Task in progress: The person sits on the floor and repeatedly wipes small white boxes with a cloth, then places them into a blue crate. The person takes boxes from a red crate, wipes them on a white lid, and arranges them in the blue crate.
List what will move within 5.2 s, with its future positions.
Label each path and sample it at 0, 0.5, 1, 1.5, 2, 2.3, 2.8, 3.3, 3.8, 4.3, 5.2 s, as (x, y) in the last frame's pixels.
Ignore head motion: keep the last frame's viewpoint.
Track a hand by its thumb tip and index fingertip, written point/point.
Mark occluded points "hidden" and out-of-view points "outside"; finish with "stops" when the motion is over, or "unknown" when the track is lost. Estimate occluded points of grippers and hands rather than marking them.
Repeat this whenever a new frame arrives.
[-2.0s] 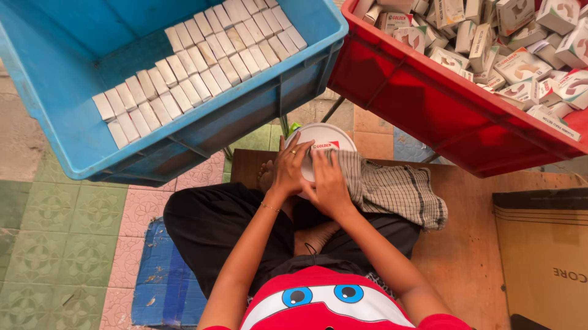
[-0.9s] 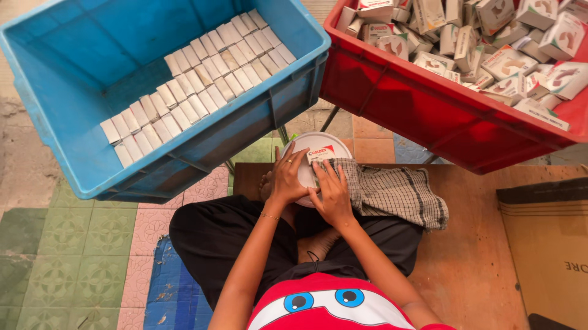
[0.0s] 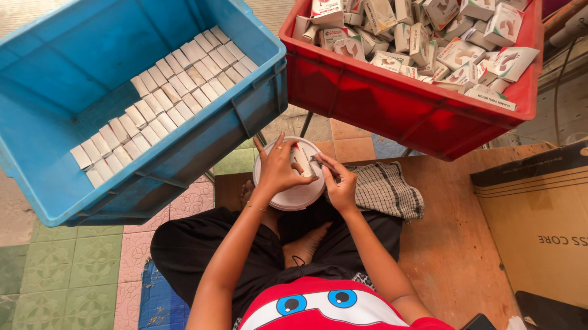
small white printed box: (302, 161) (289, 171) (290, 176) (290, 172) (288, 170) (287, 170) (289, 174) (287, 167) (280, 172) (285, 164) (291, 169)
checkered cloth: (381, 189) (362, 186) (367, 186) (362, 180) (358, 182) (355, 180) (357, 185) (355, 182) (357, 185) (357, 186) (362, 187)
left hand: (313, 183)/(299, 141) (297, 197)/(287, 153) (297, 198)/(286, 155) (298, 198)/(287, 155) (295, 199)/(285, 154) (296, 198)/(284, 154) (298, 198)/(284, 154) (299, 192)/(283, 152) (286, 199)/(265, 160) (287, 186)/(274, 155) (289, 195)/(282, 152)
right hand: (322, 167)/(318, 154) (298, 210)/(287, 178) (301, 185)/(289, 154) (305, 207)/(284, 187) (302, 209)/(282, 190) (297, 206)/(278, 186) (301, 180)/(286, 161) (296, 207)/(281, 183) (284, 205)/(277, 184) (266, 208)/(277, 177) (285, 192)/(285, 169)

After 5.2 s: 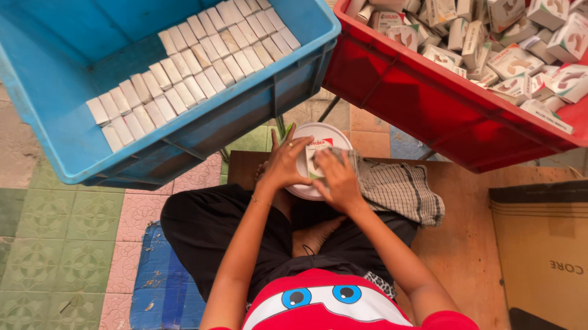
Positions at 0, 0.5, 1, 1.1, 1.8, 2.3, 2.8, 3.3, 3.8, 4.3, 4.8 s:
right hand: (311, 181)/(315, 157) (296, 175)/(309, 148) (309, 171)/(322, 144) (312, 165)/(326, 140) (299, 176)/(315, 145) (301, 177)/(315, 149) (296, 200)/(305, 168) (317, 189)/(322, 165) (298, 194)/(303, 166) (307, 176)/(316, 150) (331, 183)/(328, 176)

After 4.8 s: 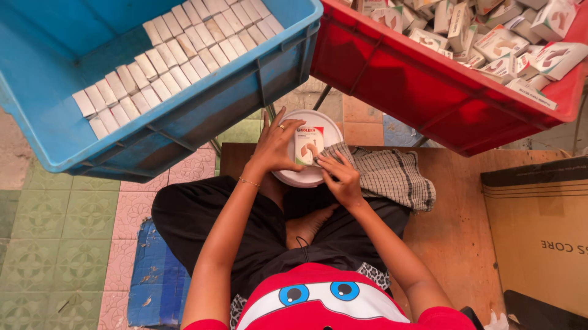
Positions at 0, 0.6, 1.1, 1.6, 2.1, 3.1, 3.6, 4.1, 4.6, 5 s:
small white printed box: (309, 146) (311, 142) (302, 150) (301, 157) (300, 156) (301, 155) (302, 155) (304, 145) (297, 139) (296, 137)
checkered cloth: (386, 175) (388, 174) (384, 175) (376, 172) (374, 173) (373, 172) (371, 171) stops
left hand: (301, 172)/(304, 123) (312, 169)/(316, 121) (311, 176)/(304, 129) (310, 183)/(304, 136) (309, 183)/(303, 136) (310, 181)/(303, 136) (309, 182)/(304, 135) (312, 171)/(304, 127) (291, 169)/(281, 127) (292, 170)/(282, 126)
right hand: (320, 169)/(316, 162) (321, 166)/(316, 158) (315, 161)/(304, 139) (308, 178)/(297, 152) (317, 193)/(301, 164) (315, 190)/(305, 162) (316, 203)/(301, 173) (316, 192)/(298, 162) (296, 179)/(288, 155) (276, 178)/(281, 147)

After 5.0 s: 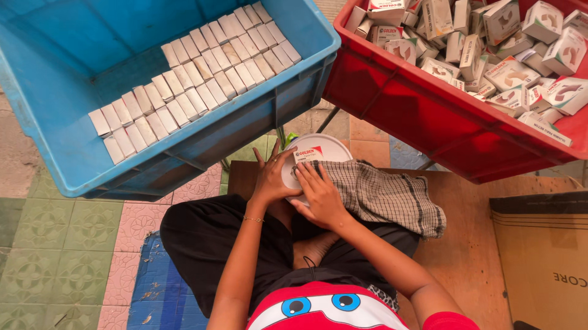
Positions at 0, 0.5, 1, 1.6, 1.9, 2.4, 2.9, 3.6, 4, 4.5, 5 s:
small white printed box: (310, 160) (306, 164) (313, 169) (311, 169) (312, 166) (311, 163) (317, 168) (320, 170) (321, 173) (314, 179) (313, 179)
checkered cloth: (386, 195) (389, 197) (398, 203) (391, 201) (387, 199) (387, 197) (396, 199) (392, 201) (394, 202) (395, 198) (397, 191)
left hand: (304, 193)/(296, 149) (303, 193)/(296, 152) (302, 197)/(297, 153) (306, 199)/(297, 153) (303, 193)/(297, 154) (305, 193)/(298, 153) (312, 193)/(310, 151) (314, 199)/(313, 159) (313, 198)/(313, 160) (308, 205)/(305, 160) (309, 185)/(293, 165)
right hand: (289, 202)/(295, 171) (288, 181)/(299, 148) (333, 143)/(314, 149) (296, 201)/(303, 165) (292, 217)/(293, 180) (293, 211)/(294, 179) (308, 199)/(308, 171) (302, 216)/(301, 188) (309, 221)/(308, 192) (326, 152)/(309, 136) (332, 182)/(330, 167)

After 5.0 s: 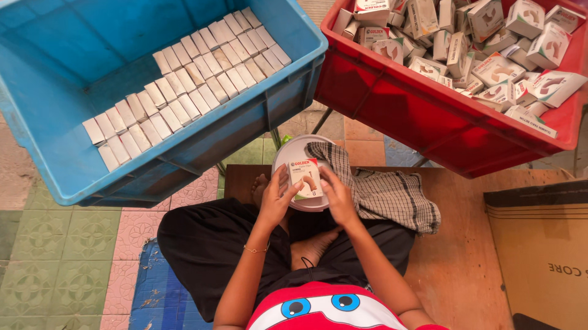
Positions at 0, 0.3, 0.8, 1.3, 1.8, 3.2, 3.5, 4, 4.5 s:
small white printed box: (305, 179) (289, 167) (137, 45) (121, 49) (145, 62) (153, 68) stops
left hand: (301, 185)/(285, 165) (290, 185)/(265, 160) (137, 60)/(87, 20) outside/(90, 20) (97, 6)/(121, 29) outside (219, 10)/outside (471, 7)/outside outside/(473, 8)
right hand: (323, 181)/(321, 166) (296, 189)/(303, 154) (158, 47)/(148, 15) outside/(127, 31) (129, 31)/(157, 62) (153, 58)/(149, 40) (255, 58)/(258, 37) (473, 22)/(496, 3) (525, 10)/(532, 21)

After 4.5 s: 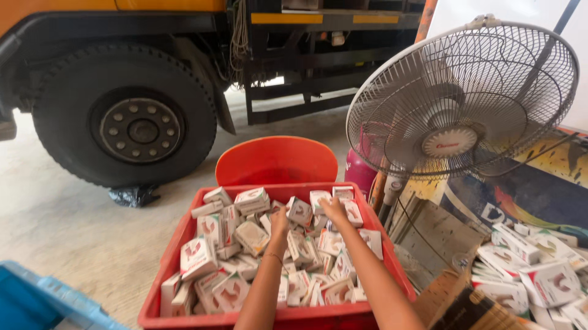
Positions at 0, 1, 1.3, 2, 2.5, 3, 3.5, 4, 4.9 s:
small white printed box: (320, 201) (318, 203) (321, 205) (309, 192) (258, 264) outside outside outside outside
left hand: (291, 205)/(287, 212) (316, 185)/(306, 206) (302, 189)/(307, 208) (285, 193)/(298, 197) (240, 303)/(237, 266) outside outside outside outside
right hand: (318, 200)/(329, 201) (319, 203)/(326, 206) (319, 199)/(328, 201) (312, 195)/(317, 181) (273, 305)/(280, 256) outside outside outside outside

